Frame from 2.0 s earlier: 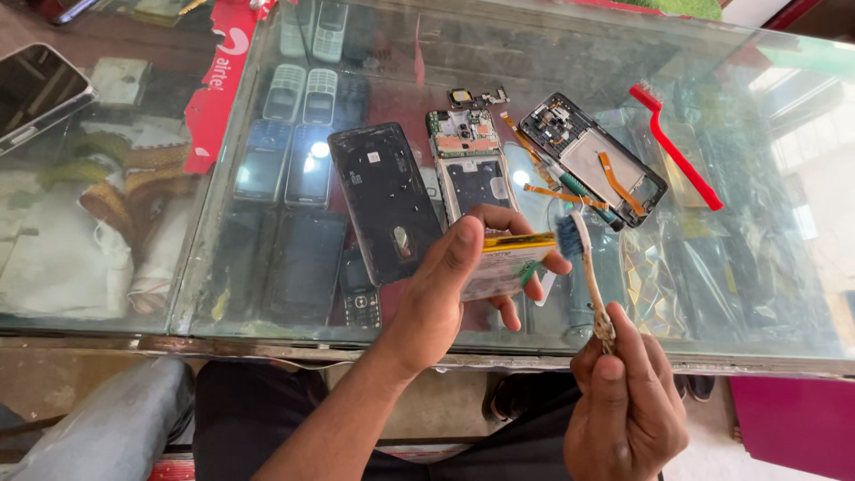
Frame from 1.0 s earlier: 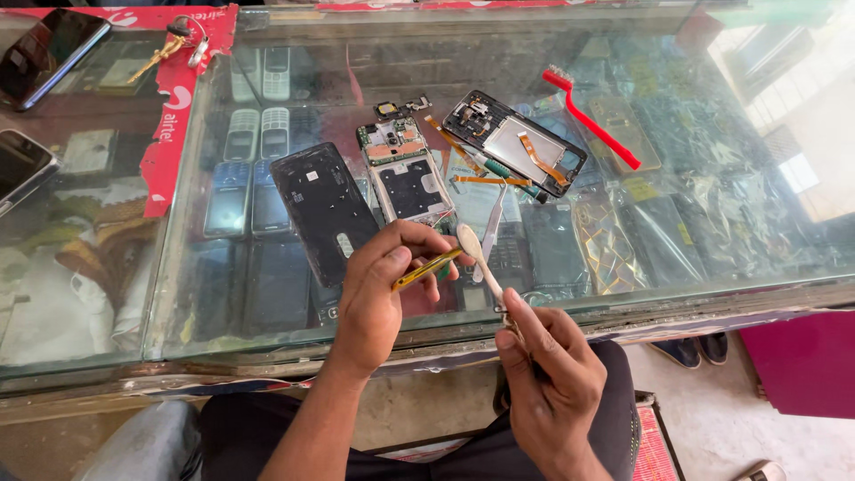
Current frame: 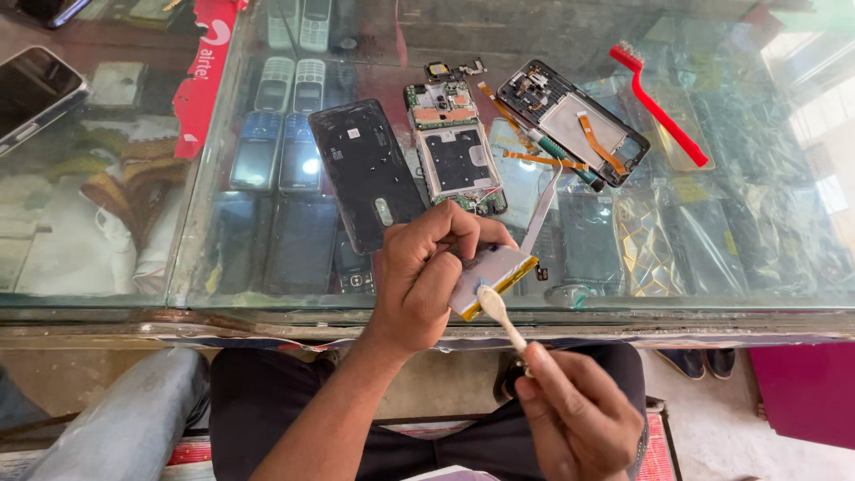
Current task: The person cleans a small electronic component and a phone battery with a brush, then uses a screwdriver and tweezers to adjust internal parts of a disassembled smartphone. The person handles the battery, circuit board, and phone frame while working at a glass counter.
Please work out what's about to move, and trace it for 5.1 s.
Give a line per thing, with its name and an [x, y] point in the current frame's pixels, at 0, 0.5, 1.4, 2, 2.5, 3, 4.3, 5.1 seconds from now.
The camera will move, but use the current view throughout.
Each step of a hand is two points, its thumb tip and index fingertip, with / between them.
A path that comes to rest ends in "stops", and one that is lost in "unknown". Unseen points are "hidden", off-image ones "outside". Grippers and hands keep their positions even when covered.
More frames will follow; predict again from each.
white phone battery with yellow edges: [492, 278] [496, 282] [464, 243] [457, 243] [449, 246] [446, 244] [448, 239] [439, 231]
cream toothbrush with blue bristles: [524, 350] [516, 366] [601, 330] [473, 320] [506, 284] [494, 321] [459, 330] [455, 282]
left hand: [450, 258]/[458, 262] [450, 263]/[461, 265] [391, 193]/[473, 217] [394, 185]/[487, 189] [342, 197]/[468, 189] [337, 194]/[460, 181] [343, 202]/[460, 184] [331, 209]/[449, 182]
right hand: [538, 362]/[554, 334] [529, 375]/[538, 343] [589, 370]/[612, 328] [478, 336]/[490, 303] [495, 332]/[502, 300] [513, 344]/[518, 313] [462, 347]/[463, 309] [459, 338]/[462, 300]

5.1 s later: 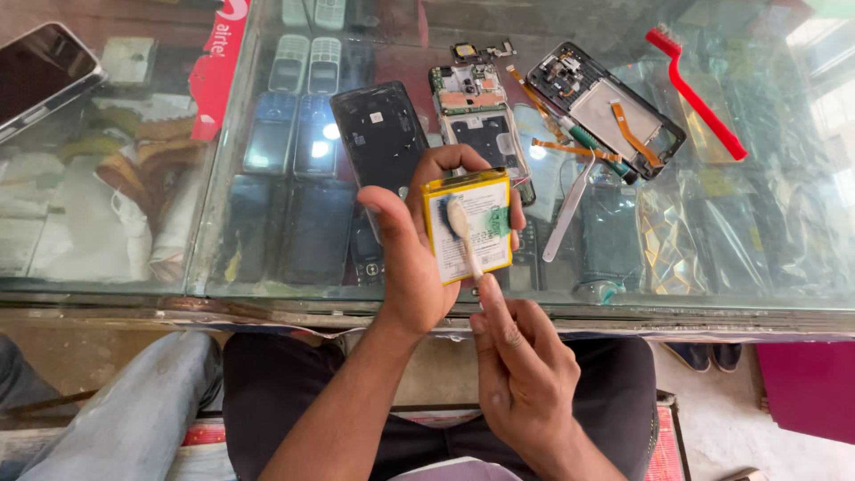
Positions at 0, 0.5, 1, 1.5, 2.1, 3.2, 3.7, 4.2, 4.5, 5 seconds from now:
white phone battery with yellow edges: [469, 226] [467, 224] [461, 218] [480, 231] [471, 235] [464, 226] [464, 227] [480, 238] [478, 235] [487, 244]
cream toothbrush with blue bristles: [478, 278] [472, 302] [507, 291] [536, 254] [610, 195] [511, 290] [506, 314] [538, 251] [483, 294] [657, 247]
left hand: [361, 200]/[479, 175] [346, 189]/[477, 177] [371, 180]/[467, 161] [431, 197]/[485, 166] [391, 179]/[502, 173] [372, 172]/[491, 170] [384, 164]/[501, 172] [400, 186]/[521, 182] [382, 191]/[518, 180] [499, 264]/[499, 176]
right hand: [479, 335]/[486, 296] [473, 349]/[478, 307] [502, 341]/[513, 302] [518, 245]/[535, 229] [549, 227]/[547, 241] [517, 324]/[528, 288] [512, 333]/[520, 296] [519, 286]/[531, 248] [518, 312]/[531, 271] [593, 260]/[586, 271]

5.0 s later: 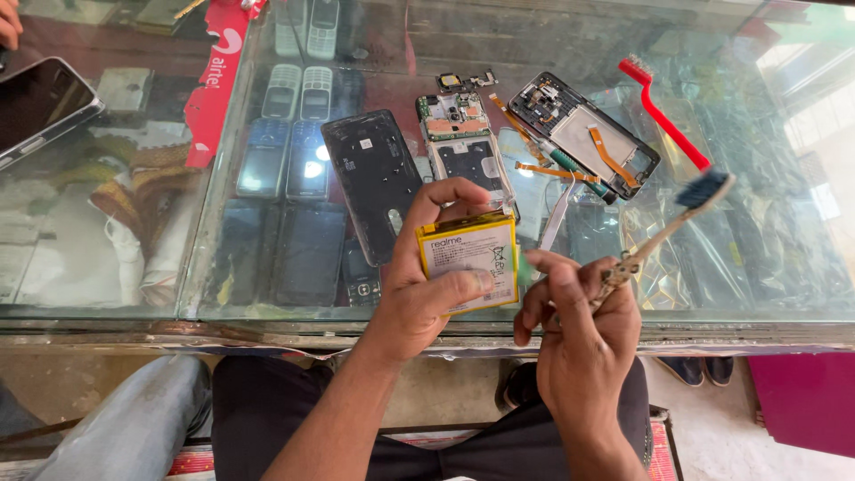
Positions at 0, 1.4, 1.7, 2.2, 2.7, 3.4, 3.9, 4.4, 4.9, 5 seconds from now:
white phone battery with yellow edges: [469, 262] [527, 282] [529, 276] [531, 273] [533, 275] [535, 269] [527, 269] [523, 271] stops
cream toothbrush with blue bristles: [633, 262] [706, 316] [716, 352] [727, 347] [725, 336] [547, 334] [561, 348] [574, 336] [577, 356] [560, 372]
left hand: [481, 282]/[479, 196] [516, 287]/[536, 265] [514, 274]/[534, 253] [502, 272]/[533, 251] [494, 274]/[534, 252] [504, 272]/[532, 247] [501, 273]/[540, 249] [507, 270]/[537, 256] [501, 271]/[534, 247] [504, 266]/[535, 245]
right hand: [573, 275]/[567, 286] [565, 282]/[642, 302] [572, 280]/[654, 314] [589, 274]/[658, 320] [592, 268]/[656, 313] [533, 347]/[538, 325] [547, 364]/[540, 338] [556, 350]/[540, 329] [572, 365]/[572, 327] [560, 378]/[565, 338]

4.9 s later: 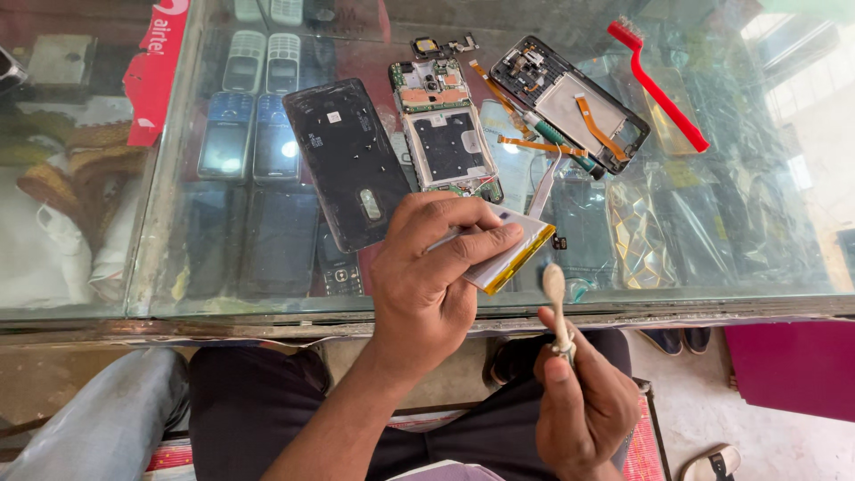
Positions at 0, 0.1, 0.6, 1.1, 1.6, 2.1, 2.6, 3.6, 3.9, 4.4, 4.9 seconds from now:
white phone battery with yellow edges: [502, 249] [501, 249] [497, 244] [499, 245] [513, 225] [507, 210] [490, 207] stops
cream toothbrush with blue bristles: [562, 341] [546, 358] [529, 349] [629, 338] [662, 255] [661, 246] [570, 278] [528, 281] [508, 302] [514, 310] [557, 268]
left hand: [480, 256]/[514, 229] [484, 250]/[515, 226] [476, 250]/[513, 222] [470, 259]/[477, 258] [496, 276]/[470, 161] [497, 256]/[475, 163] [484, 248]/[447, 149] [499, 255]/[448, 174] [486, 258]/[446, 169] [461, 257]/[439, 172] [450, 255]/[434, 176]
right hand: [557, 350]/[557, 310] [545, 364]/[550, 322] [520, 358]/[526, 321] [571, 321]/[580, 360] [556, 254]/[601, 283] [627, 254]/[613, 271] [560, 295]/[586, 243] [540, 292]/[535, 264] [535, 304]/[536, 271] [535, 309]/[545, 285] [568, 289]/[577, 260]

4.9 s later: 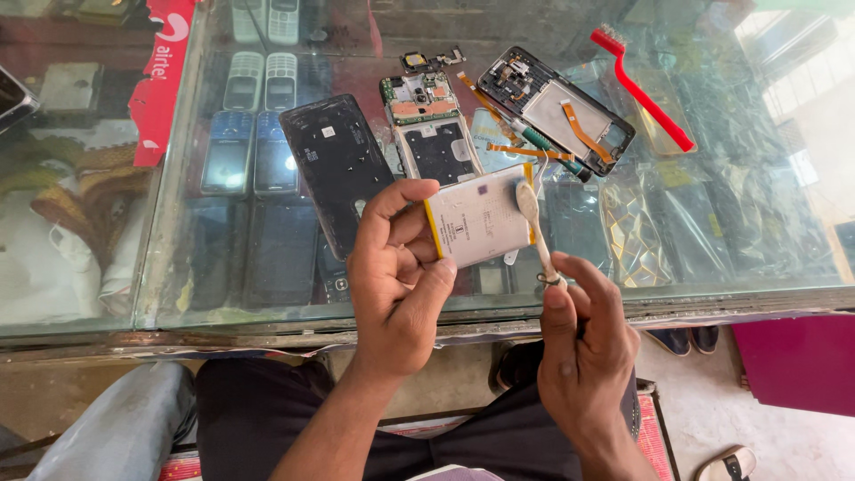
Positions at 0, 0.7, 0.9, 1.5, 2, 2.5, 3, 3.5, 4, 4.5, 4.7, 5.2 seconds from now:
white phone battery with yellow edges: [481, 216] [486, 219] [487, 219] [494, 216] [475, 207] [478, 207] [474, 226] [502, 216] [512, 234] [500, 219] stops
cream toothbrush with blue bristles: [549, 271] [535, 269] [498, 301] [517, 297] [539, 294] [520, 296] [571, 274] [577, 218] [592, 192] [518, 304] [523, 308] [496, 324]
left hand: [444, 260]/[426, 186] [458, 254]/[439, 204] [453, 244]/[419, 191] [455, 240]/[426, 208] [434, 235]/[426, 169] [424, 231]/[425, 171] [441, 235]/[417, 209] [452, 267]/[470, 195] [475, 244]/[482, 226] [464, 234]/[464, 209] stops
right hand: [560, 291]/[568, 263] [530, 293]/[538, 264] [514, 306]/[524, 275] [521, 309]/[531, 280] [541, 318]/[546, 288] [521, 311]/[527, 283] [577, 300]/[571, 267] [557, 245]/[570, 223] [595, 220]/[587, 203] [530, 334]/[512, 308] [518, 339]/[508, 314] [523, 337]/[531, 312]

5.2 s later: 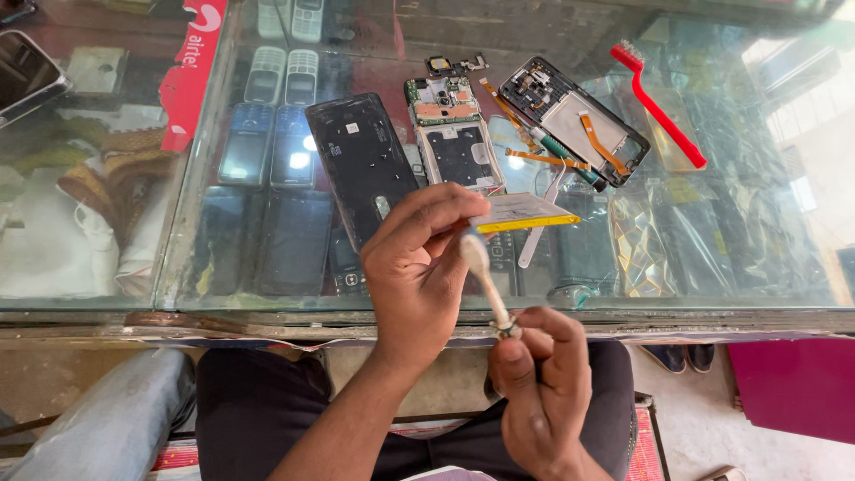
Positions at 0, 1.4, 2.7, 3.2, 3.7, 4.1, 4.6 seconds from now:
white phone battery with yellow edges: [521, 214] [496, 54] [544, 19] [624, 45] [607, 49] [602, 16] [602, 16]
cream toothbrush with blue bristles: [504, 322] [611, 227] [607, 215] stops
black phone frame with silver plate: [574, 120] [574, 120] [574, 120] [574, 120] [574, 120] [564, 125] [587, 71]
left hand: [481, 228]/[486, 204] [419, 108]/[407, 90] [451, 82]/[472, 47] [439, 111]/[445, 51] [434, 107]/[446, 59] [434, 94]/[440, 60] [439, 82]/[441, 56]
right hand: [533, 334]/[542, 311] [616, 246]/[627, 226] [577, 69]/[572, 20] [645, 39]/[637, 30] [606, 57]/[607, 43] [548, 111]/[559, 75] [588, 47]/[595, 21]

